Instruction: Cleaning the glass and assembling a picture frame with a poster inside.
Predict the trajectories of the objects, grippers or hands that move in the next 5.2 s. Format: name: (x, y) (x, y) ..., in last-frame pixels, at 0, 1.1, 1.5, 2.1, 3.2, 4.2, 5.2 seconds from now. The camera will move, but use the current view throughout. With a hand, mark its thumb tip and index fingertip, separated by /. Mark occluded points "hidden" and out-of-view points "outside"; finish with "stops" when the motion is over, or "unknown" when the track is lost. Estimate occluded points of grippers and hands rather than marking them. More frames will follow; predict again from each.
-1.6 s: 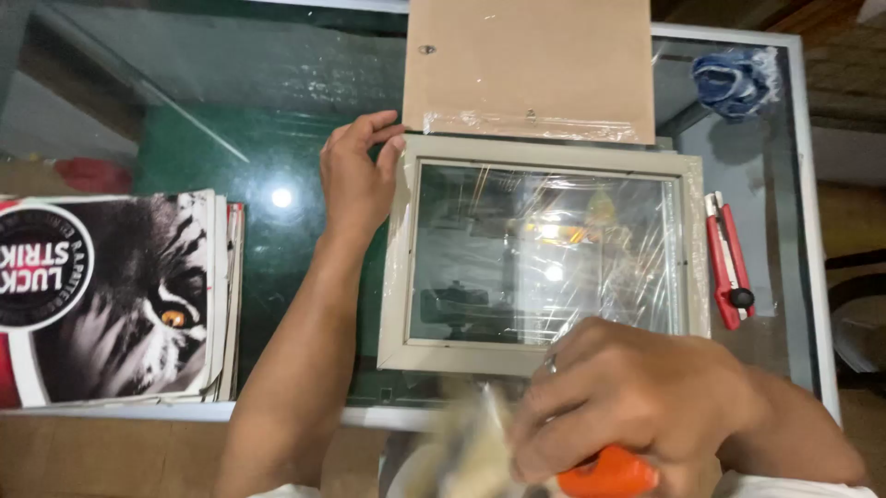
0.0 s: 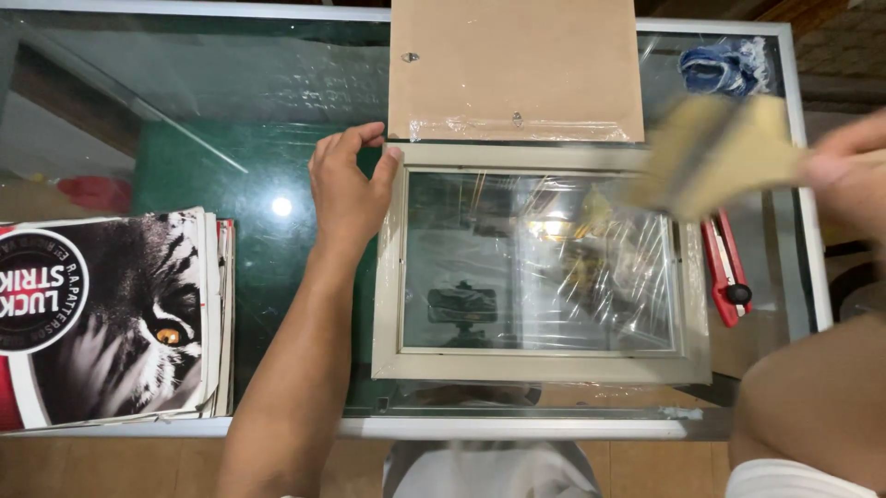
wide paintbrush with orange-tipped handle: (734, 159) (567, 258) (568, 258) (750, 154) (682, 182) (472, 404) (757, 85)
left hand: (392, 154)/(380, 130) (394, 157)/(392, 139) stops
right hand: (783, 178)/(783, 155) (625, 288)/(598, 275) (654, 306)/(642, 279) (823, 189)/(832, 166) (727, 246)/(728, 235) (553, 462)/(537, 451) (811, 200)/(838, 169)

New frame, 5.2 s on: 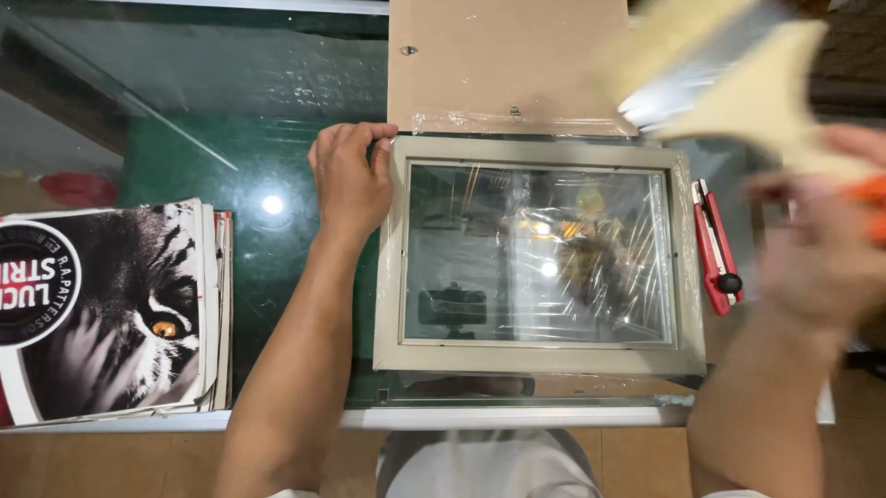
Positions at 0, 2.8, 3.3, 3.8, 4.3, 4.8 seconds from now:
wide paintbrush with orange-tipped handle: (748, 90) hidden hidden (806, 153) (708, 199) (600, 278)

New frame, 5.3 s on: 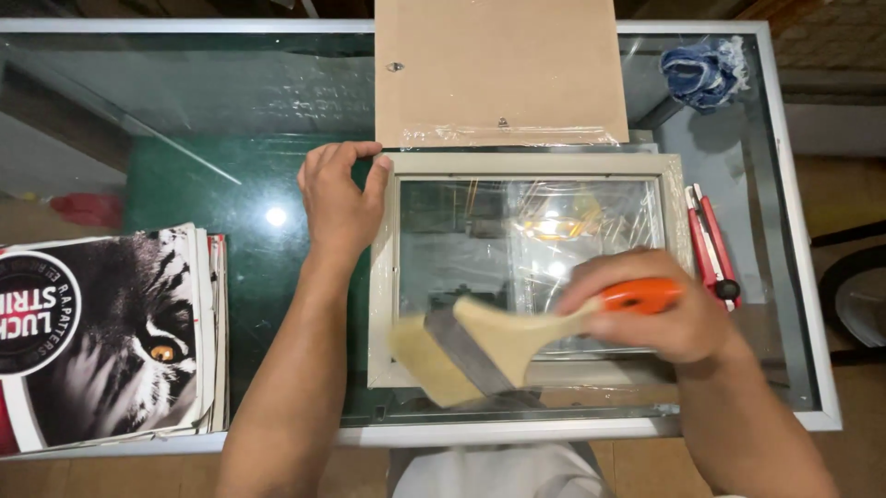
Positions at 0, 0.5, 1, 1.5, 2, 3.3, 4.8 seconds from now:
wide paintbrush with orange-tipped handle: (505, 343) (459, 357) (468, 228) (694, 123) (666, 177) (494, 257) (775, 138)
right hand: (595, 318)/(577, 297) (540, 348)/(522, 323) (529, 246)/(525, 217) (759, 194)/(767, 168) (752, 189)/(748, 173) (574, 260)/(568, 243) (860, 176)/(848, 163)

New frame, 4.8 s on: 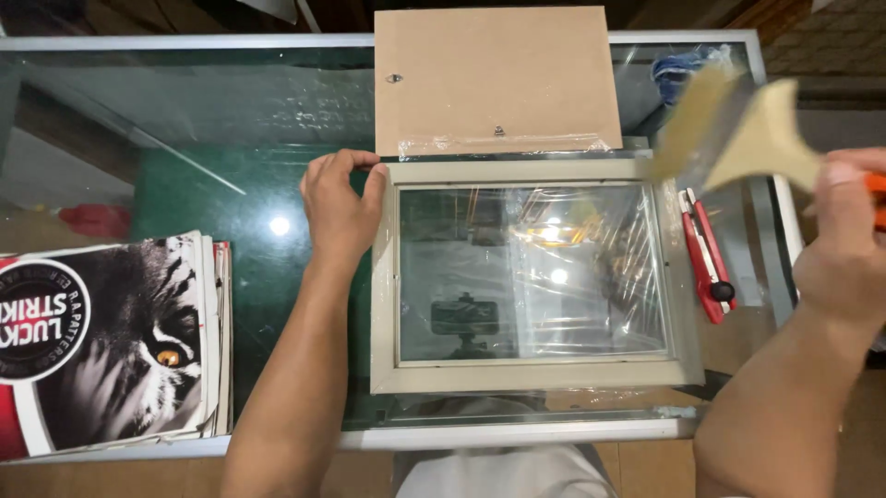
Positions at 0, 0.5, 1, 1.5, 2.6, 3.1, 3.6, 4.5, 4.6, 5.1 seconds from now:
wide paintbrush with orange-tipped handle: (761, 138) (753, 243) (724, 366) (570, 192) (471, 282) (654, 311) (720, 200) (855, 117) (702, 133) (443, 235)
right hand: (845, 174)/(833, 161) (849, 226)/(826, 228) (799, 354)/(793, 362) (675, 210)/(662, 189) (542, 270)/(526, 256) (762, 306)/(730, 295) outside/(853, 176) (868, 154)/(863, 132) (769, 223)/(761, 182) (494, 314)/(460, 287)

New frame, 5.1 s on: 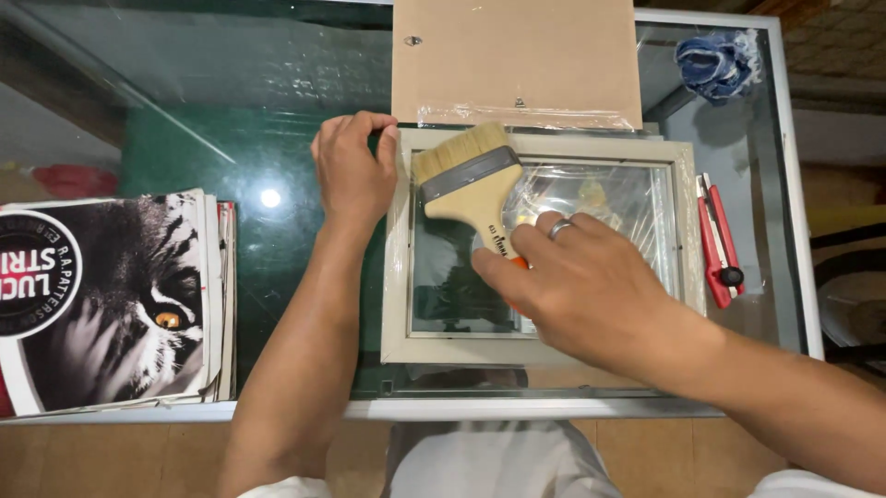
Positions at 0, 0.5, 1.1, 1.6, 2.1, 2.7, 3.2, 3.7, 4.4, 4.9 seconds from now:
wide paintbrush with orange-tipped handle: (475, 196) (561, 404) (559, 152) (687, 184) (550, 222) (540, 301) (659, 348) (736, 378) (713, 271) (655, 294)
left hand: (391, 133)/(392, 129) (393, 132)/(394, 129) (392, 128)/(394, 127) (393, 132)/(394, 130) (392, 133)/(394, 129) (393, 134)/(395, 132) (393, 129)/(393, 129) (392, 129)/(392, 129) (419, 157)/(408, 126) (417, 156)/(414, 127)
right hand: (521, 280)/(491, 250) (740, 369)/(696, 361) (639, 128)/(627, 115) (857, 221)/(829, 176) (626, 221)/(617, 210) (669, 330)/(653, 292) unknown

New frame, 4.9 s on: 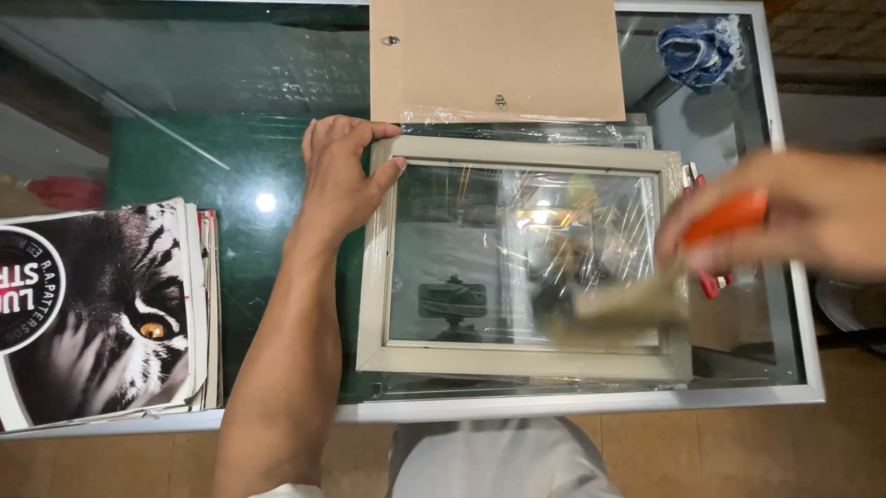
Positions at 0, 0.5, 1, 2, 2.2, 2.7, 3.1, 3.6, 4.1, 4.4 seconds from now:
wide paintbrush with orange-tipped handle: (637, 297) (617, 253) (562, 127) (552, 9) (544, 112) (436, 319) (444, 48) (733, 158) (574, 461) (545, 318)
left hand: (398, 163)/(394, 134) (396, 154)/(387, 130) (394, 156)/(385, 132) (395, 157)/(391, 133) (389, 157)/(388, 136) (367, 146)/(376, 143) (357, 158)/(366, 132) (367, 148)/(376, 142) (392, 153)/(377, 142) (392, 155)/(375, 142)
right hand: (706, 254)/(675, 257) (802, 422)/(745, 358) (618, 107)/(595, 103) (595, 54)/(595, 47) (624, 172)/(598, 133) (442, 278)/(433, 282) (503, 54)/(508, 74) (823, 128)/(813, 127) (691, 487)/(650, 454) (640, 335)/(623, 300)

